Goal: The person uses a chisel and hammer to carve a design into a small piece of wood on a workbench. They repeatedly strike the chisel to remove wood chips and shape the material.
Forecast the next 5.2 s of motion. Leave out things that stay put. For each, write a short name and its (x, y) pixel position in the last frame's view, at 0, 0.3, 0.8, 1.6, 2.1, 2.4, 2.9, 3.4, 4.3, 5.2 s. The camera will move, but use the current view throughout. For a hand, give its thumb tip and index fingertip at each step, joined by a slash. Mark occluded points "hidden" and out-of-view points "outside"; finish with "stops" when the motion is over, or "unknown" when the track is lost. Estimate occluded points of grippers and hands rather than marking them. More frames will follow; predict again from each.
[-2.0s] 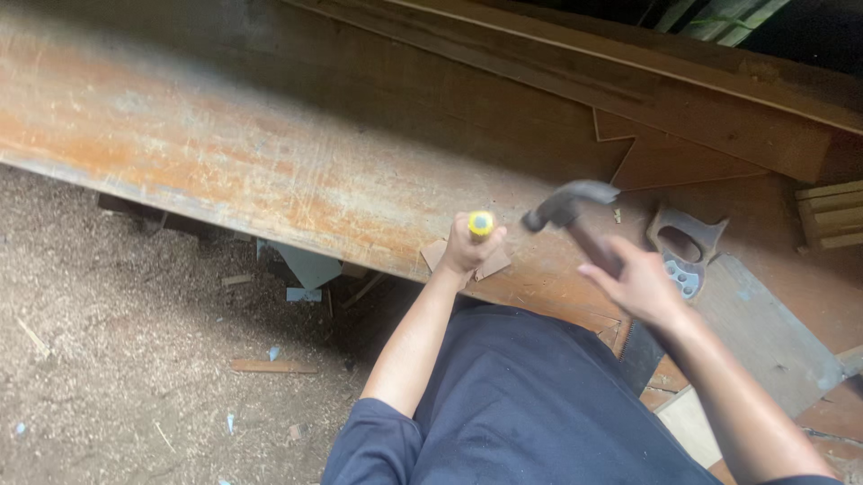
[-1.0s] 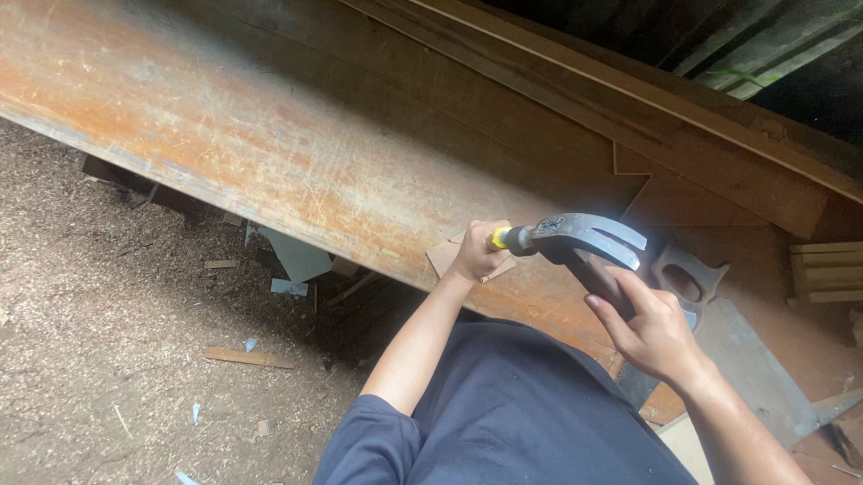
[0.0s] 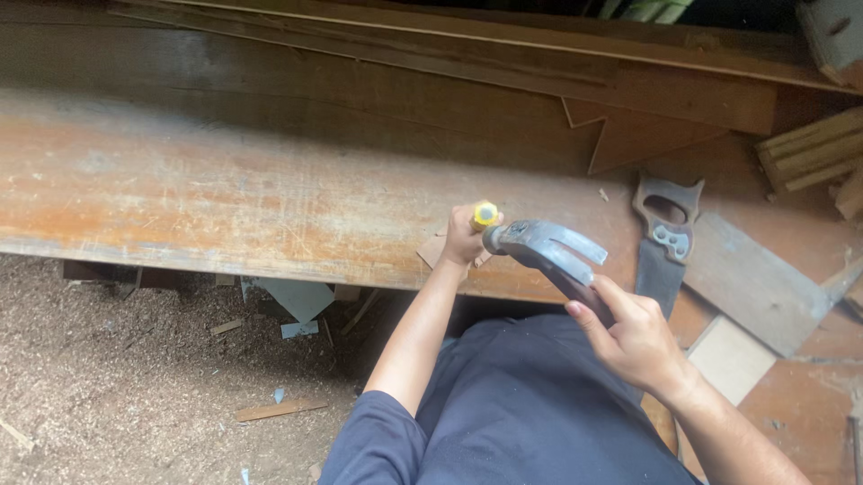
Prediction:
claw hammer with wooden handle: (560, 263) (696, 268) (549, 230) (582, 213) (596, 196) (773, 207) (554, 235) (743, 231) (541, 240) (537, 241)
yellow-handled chisel: (483, 218) (486, 221) (486, 226) (483, 222) (491, 223) (490, 224) (481, 227) (487, 232) (470, 236) (377, 235)
left hand: (507, 221)/(498, 223) (502, 218)/(492, 223) (503, 228)/(500, 219) (500, 227)/(493, 218) (504, 225)/(495, 222) (497, 227)/(494, 225) (497, 228)/(496, 220) (496, 228)/(486, 229) (497, 220)/(484, 230) (399, 219)/(395, 242)
right hand: (570, 303)/(580, 288) (671, 326)/(666, 297) (574, 268)/(583, 247) (595, 241)/(591, 219) (618, 224)/(614, 188) (828, 217)/(740, 234) (602, 251)/(580, 219) (613, 260)/(602, 230) (556, 266)/(565, 277) (551, 266)/(553, 258)

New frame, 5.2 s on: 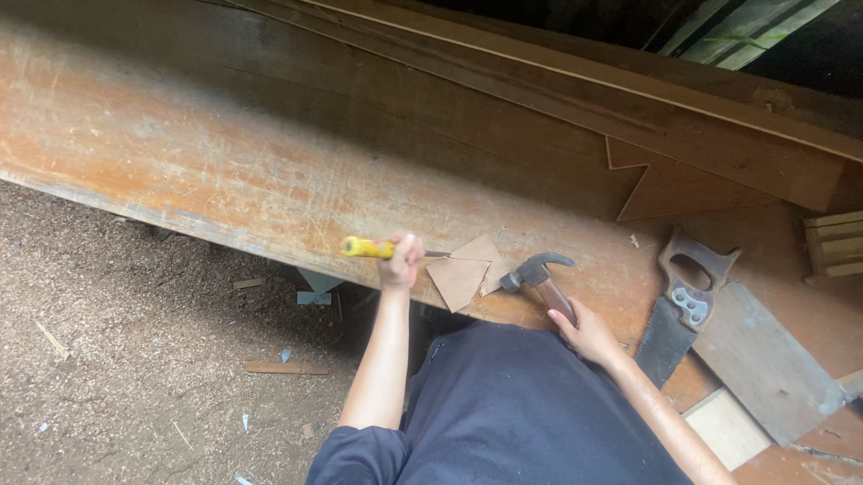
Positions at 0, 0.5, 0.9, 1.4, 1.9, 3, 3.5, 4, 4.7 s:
claw hammer with wooden handle: (543, 284) (546, 286) (548, 284) (551, 285) (549, 284) (493, 264) (670, 270) (498, 280) (520, 252)
yellow-handled chisel: (388, 249) (427, 252) (441, 257) (446, 271) (431, 248) (448, 242) (454, 246) (464, 251) (457, 249)
left hand: (412, 238)/(404, 259) (459, 248)/(444, 264) (469, 252)/(452, 266) (464, 246)/(456, 262) (457, 238)/(448, 257) (474, 250)/(468, 242) (471, 240)/(463, 248) stops
right hand: (551, 314)/(557, 304) (553, 314)/(557, 303) (553, 314)/(559, 301) (554, 312)/(561, 302) (556, 315)/(562, 302) (517, 305)/(530, 284) (615, 310)/(604, 288) (520, 311)/(531, 295) (549, 290)/(563, 275)

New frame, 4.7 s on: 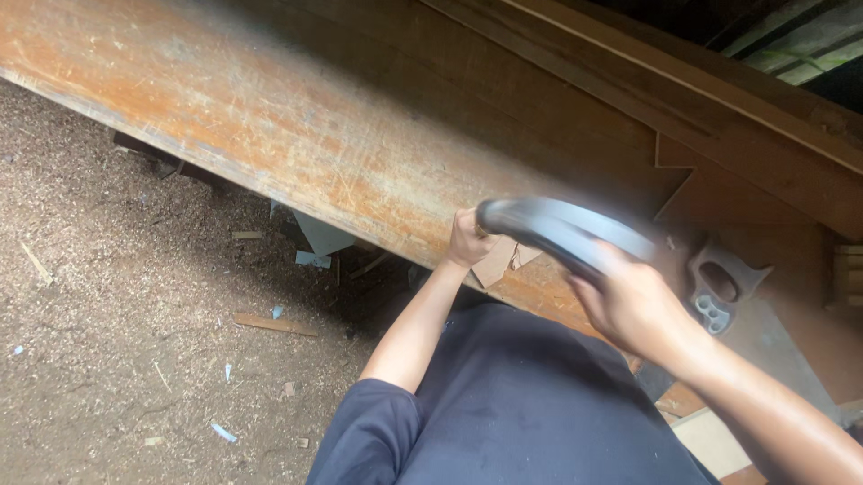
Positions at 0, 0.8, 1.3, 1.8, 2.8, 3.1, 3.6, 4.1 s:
claw hammer with wooden handle: (564, 237) (533, 269) (534, 272) (536, 271) (561, 238) (780, 202) (539, 244) (777, 259)
yellow-handled chisel: (489, 230) (481, 227) (429, 205) (454, 207) (486, 224) (488, 224) stops
left hand: (507, 226)/(498, 227) (504, 216)/(488, 231) (449, 194)/(443, 214) (479, 200)/(471, 218) (509, 215)/(493, 230) (509, 213)/(493, 228) (509, 228)/(509, 218) (510, 218)/(503, 225)
right hand: (590, 279)/(606, 265) (549, 294)/(553, 289) (545, 297)/(547, 287) (545, 296)/(548, 285) (573, 269)/(583, 264) (721, 274)/(694, 264) (564, 288)/(573, 266) (679, 310)/(674, 270)

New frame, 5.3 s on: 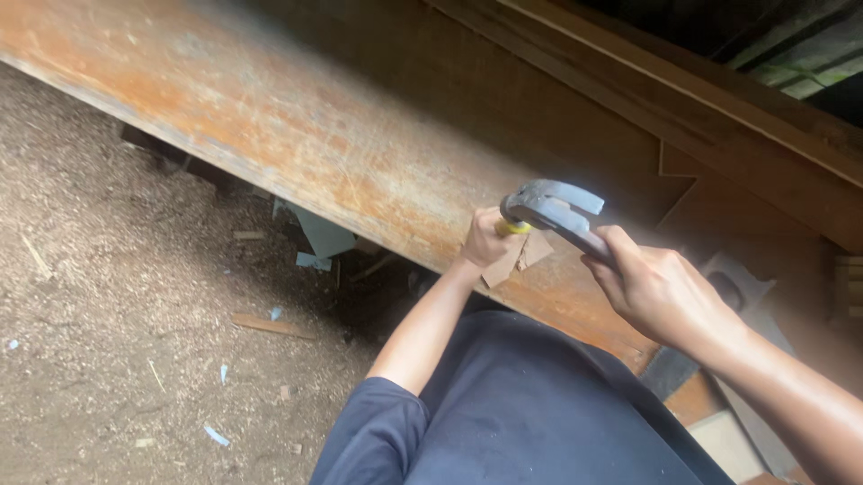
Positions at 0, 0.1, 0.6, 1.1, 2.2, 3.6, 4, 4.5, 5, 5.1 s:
claw hammer with wooden handle: (557, 217) (557, 219) (796, 212) (581, 227) (530, 274) (532, 276) (540, 282) (750, 387) (569, 276) (567, 273)
yellow-handled chisel: (508, 228) (509, 229) (510, 228) (502, 225) (414, 199) (491, 218) (498, 214) (510, 235) stops
left hand: (523, 224)/(520, 217) (524, 227)/(521, 217) (524, 227)/(513, 225) (526, 228)/(521, 218) (420, 175)/(418, 196) (522, 212)/(508, 227) (525, 232)/(517, 229) (535, 237)/(521, 240) (533, 252)/(530, 245) (533, 253)/(526, 246)
right hand: (589, 266)/(597, 244) (587, 266)/(595, 241) (733, 303)/(725, 271) (600, 277)/(611, 261) (541, 300)/(548, 294) (545, 302)/(553, 293) (553, 311)/(560, 304) (678, 372)/(681, 344) (578, 319)/(582, 293) (580, 315)/(580, 296)

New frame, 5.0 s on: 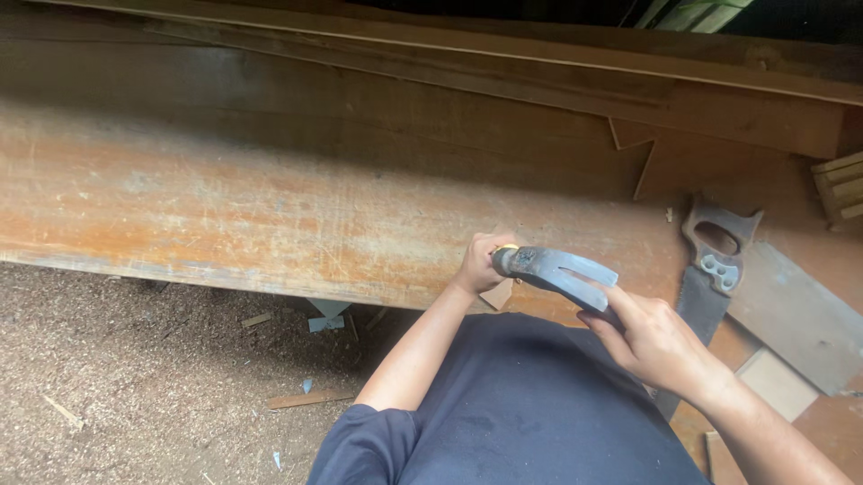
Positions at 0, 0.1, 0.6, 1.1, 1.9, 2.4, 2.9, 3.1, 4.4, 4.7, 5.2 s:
claw hammer with wooden handle: (564, 278) (561, 275) (768, 317) (597, 254) (562, 266) (799, 282) (548, 255) (571, 244) (536, 278) stops
yellow-handled chisel: (502, 252) (500, 250) (497, 258) (498, 255) (493, 246) (490, 243) (487, 250) (490, 244) (496, 257) (490, 245) (470, 203)
left hand: (524, 259)/(519, 253) (524, 259)/(516, 255) (519, 252)/(504, 256) (518, 247)/(505, 256) (509, 247)/(501, 249) (511, 242)/(498, 251) (519, 256)/(510, 246) (515, 246)/(506, 243) (518, 254)/(515, 254) (514, 244)/(500, 253) (493, 195)/(482, 203)
right hand: (586, 319)/(581, 291) (586, 313)/(580, 294) (659, 324)/(649, 311) (615, 291)/(608, 259) (588, 306)/(573, 267) (784, 336)/(747, 314) (570, 297)/(564, 266) (585, 281)/(588, 267) (547, 297)/(549, 295) (541, 300)/(545, 291) (538, 302)/(546, 299)

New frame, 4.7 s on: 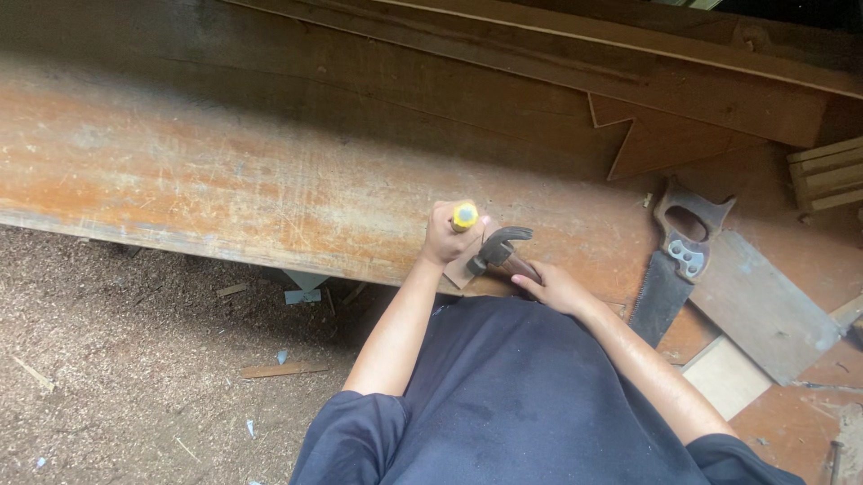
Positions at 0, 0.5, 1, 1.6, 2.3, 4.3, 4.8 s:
claw hammer with wooden handle: (507, 257) (507, 259) (506, 258) (509, 253) (509, 255) (512, 231) (575, 214)
yellow-handled chisel: (462, 218) (445, 176) (410, 213) (405, 223) (451, 215) (456, 230) (461, 225)
left hand: (486, 218)/(473, 227) (469, 168)/(458, 177) (432, 206)/(420, 222) (428, 217)/(419, 232) (481, 229)/(465, 230) (487, 238)/(484, 235) (484, 230)/(471, 234)
right hand: (516, 278)/(520, 269) (512, 279)/(522, 277) (513, 277)/(520, 268) (516, 274)/(521, 263) (515, 276)/(521, 262) (557, 273)/(555, 248) (584, 255)/(584, 218)

